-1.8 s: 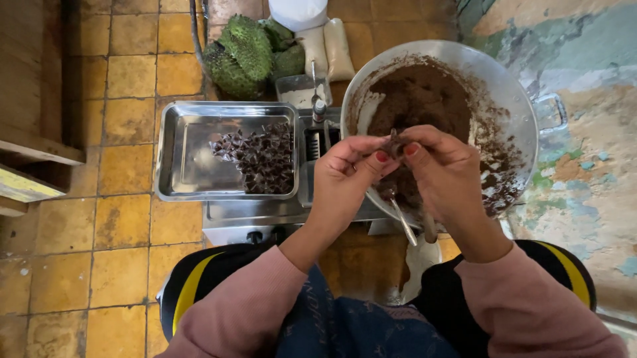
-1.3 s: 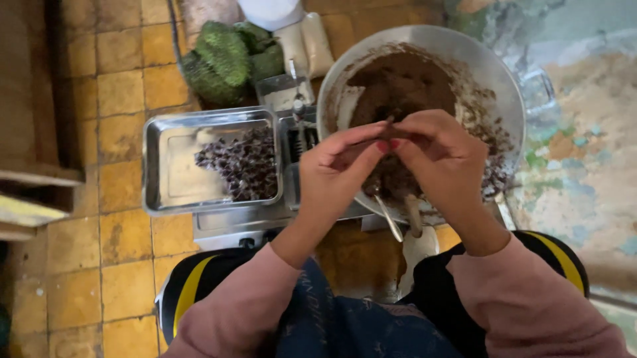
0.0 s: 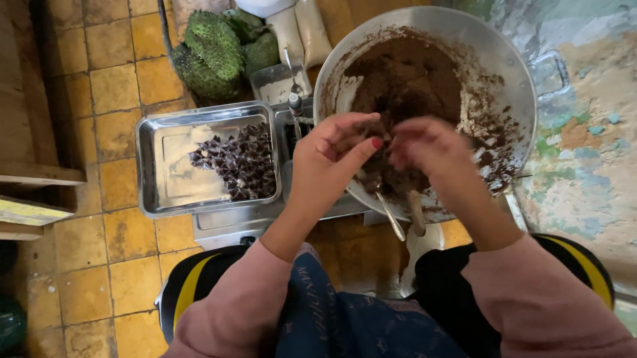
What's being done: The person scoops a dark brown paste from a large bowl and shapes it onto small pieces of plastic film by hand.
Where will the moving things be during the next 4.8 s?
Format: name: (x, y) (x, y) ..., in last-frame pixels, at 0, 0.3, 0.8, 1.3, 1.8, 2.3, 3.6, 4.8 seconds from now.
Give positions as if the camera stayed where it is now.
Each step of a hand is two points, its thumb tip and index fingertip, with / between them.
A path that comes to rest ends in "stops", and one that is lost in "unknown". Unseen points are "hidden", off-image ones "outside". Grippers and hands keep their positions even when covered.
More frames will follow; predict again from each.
metal spoon: (387, 209) (379, 187) (413, 143) (411, 160) (418, 162) (428, 151) (421, 148) hidden
small clear plastic film piece for paste: (378, 129) (361, 138) (364, 143) (369, 149) (371, 148) (367, 148) (363, 157) (287, 181)
left hand: (370, 146)/(370, 118) (356, 147)/(359, 128) (356, 144)/(363, 132) (361, 147)/(366, 137) (366, 150)/(369, 144) (359, 150)/(365, 142) (354, 163)/(368, 137) (281, 198)/(275, 175)
right hand: (401, 151)/(390, 138) (379, 222)/(379, 204) (436, 178)/(425, 165) (444, 172)/(429, 157) (461, 167)/(440, 158) (466, 159)/(449, 148) (442, 169)/(435, 156) (304, 182)/(301, 169)

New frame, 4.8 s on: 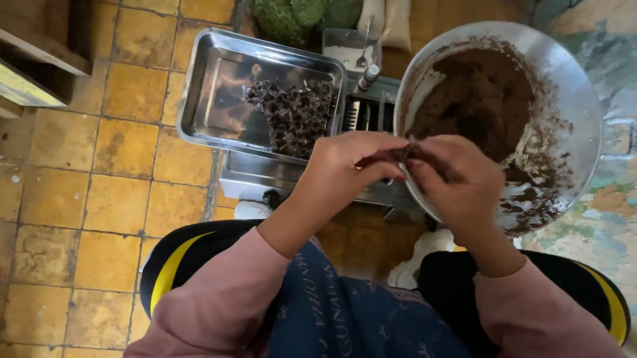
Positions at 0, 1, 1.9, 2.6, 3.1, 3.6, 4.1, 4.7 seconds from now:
small clear plastic film piece for paste: (403, 154) (382, 126) (341, 106) (289, 83) hidden hidden hidden hidden
left hand: (394, 169)/(401, 143) (366, 139)/(373, 121) (330, 113)/(337, 98) (279, 92)/(255, 37) (244, 66)/(227, 64) (225, 52)/(220, 83) (344, 150)/(342, 150) (350, 186)/(343, 177)
right hand: (414, 161)/(420, 147) (388, 136)/(395, 125) (350, 113)/(351, 100) (309, 86)/(304, 82) (284, 124)/(289, 120) (304, 145)/(307, 137) (349, 216)/(345, 204) (346, 164)/(349, 153)

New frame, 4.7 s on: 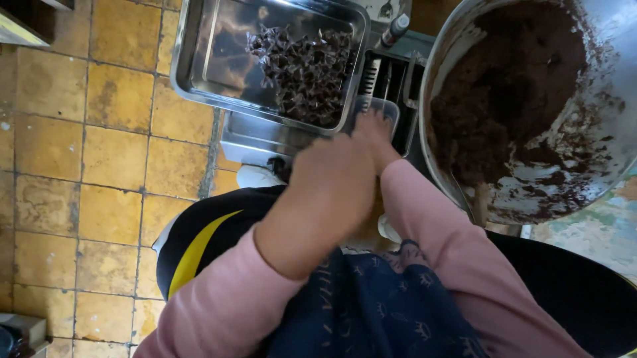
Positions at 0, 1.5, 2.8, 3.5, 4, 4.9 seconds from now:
small clear plastic film piece for paste: hidden (376, 132) (467, 163) (441, 108) (468, 96) (484, 109)
left hand: (363, 169)/(356, 157) (382, 165)/(368, 141) (452, 141)/(454, 138) (434, 100)/(435, 97) (459, 96)/(461, 81) (465, 109)/(472, 98)
right hand: (356, 131)/(360, 119) (385, 139)/(377, 124) (495, 182)/(483, 178) (445, 189)/(447, 193) (549, 152)/(544, 138) (506, 130)/(502, 127)

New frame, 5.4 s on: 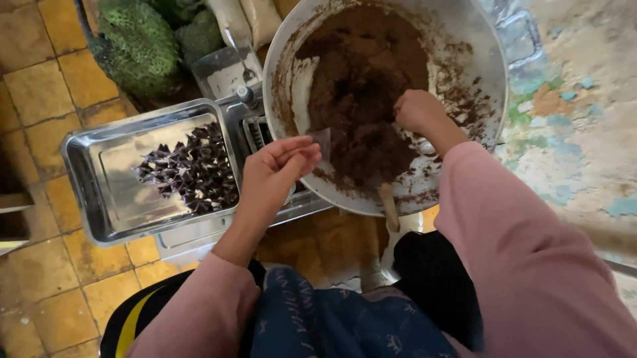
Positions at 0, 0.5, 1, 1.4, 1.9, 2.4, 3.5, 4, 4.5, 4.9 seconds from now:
metal spoon: hidden (393, 117) (366, 135) (355, 138) (344, 134) (389, 112) (343, 210) stops
small clear plastic film piece for paste: (318, 143) (309, 130) (311, 139) (310, 141) (302, 129) (306, 139) (329, 155) (336, 162) (342, 165) (355, 166)
left hand: (299, 153)/(308, 139) (291, 136)/(298, 128) (285, 138)/(295, 124) (283, 140)/(294, 125) (282, 137)/(287, 116) (282, 140)/(290, 120) (310, 163)/(317, 145) (316, 166)/(326, 151) (324, 176)/(336, 158) (338, 185)/(345, 159)
right hand: (404, 117)/(401, 116) (419, 130)/(412, 126) (391, 151)/(384, 136) (384, 157)/(375, 146) (382, 165)/(362, 139) (413, 137)/(405, 116) (341, 225)/(340, 208) (362, 181)/(353, 175) (353, 179)/(360, 166) (360, 170)/(366, 158)

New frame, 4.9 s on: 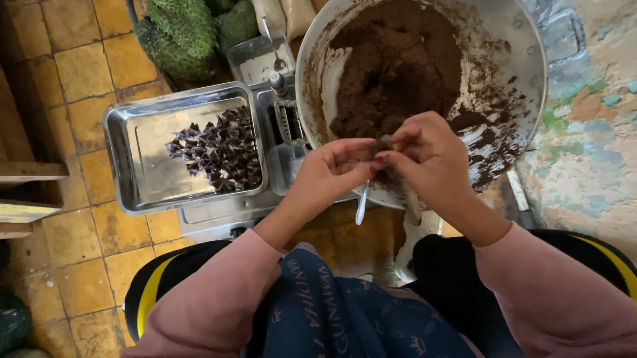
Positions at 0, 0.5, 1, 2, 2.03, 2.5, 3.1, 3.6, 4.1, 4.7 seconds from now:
metal spoon: (363, 196) (363, 196) (363, 196) (363, 196) (363, 196) (363, 196) (402, 163) (446, 126) (386, 152) (372, 169)
small clear plastic film piece for paste: (382, 151) (370, 155) (366, 158) (363, 147) (361, 149) (359, 149) (336, 147) (335, 144) (347, 153) (344, 146)
left hand: (364, 168)/(372, 143) (338, 139)/(345, 127) (334, 142)/(340, 133) (343, 158)/(337, 132) (344, 156)/(335, 130) (336, 146)/(346, 140) (316, 145)/(325, 139) (321, 138)/(326, 127) (330, 144)/(337, 133) (329, 137)/(341, 138)
right hand: (388, 153)/(395, 141) (443, 110)/(435, 112) (385, 152)/(375, 147) (376, 137)/(370, 137) (374, 139)/(369, 139) (381, 151)/(374, 152) (381, 172)/(377, 169) (454, 115)/(443, 125) (406, 175)/(406, 175) (381, 212)/(379, 198)

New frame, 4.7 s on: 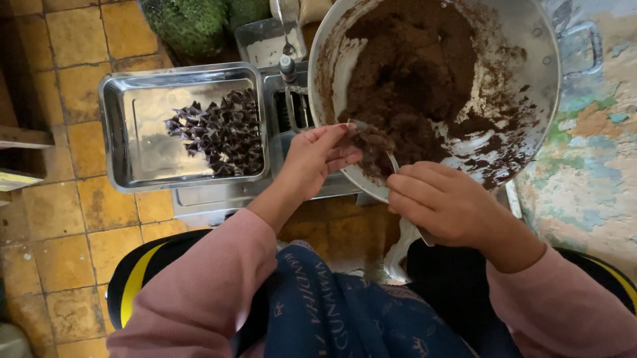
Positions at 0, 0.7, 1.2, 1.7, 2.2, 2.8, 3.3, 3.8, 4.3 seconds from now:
metal spoon: (393, 162) (397, 160) (397, 157) (400, 163) (423, 160) (467, 187) (382, 185) (382, 209) (382, 209)
small clear plastic film piece for paste: (356, 137) (356, 137) (351, 129) (353, 134) (355, 137) (362, 148) (358, 151) (368, 166) (373, 182)
left hand: (339, 127)/(350, 130) (342, 124)/(355, 128) (332, 118)/(348, 120) (333, 123)/(347, 118) (332, 129)/(348, 122) (338, 140)/(354, 135) (334, 144)/(350, 137) (346, 154)/(363, 148) (349, 168)/(365, 165)
right hand: (391, 208)/(391, 194) (398, 211)/(398, 194) (403, 209)/(395, 191) (410, 186)/(408, 189) (438, 174)/(432, 179) (471, 177)/(464, 182) (378, 207)/(371, 202) (417, 184)/(415, 176) (395, 209)/(390, 201)

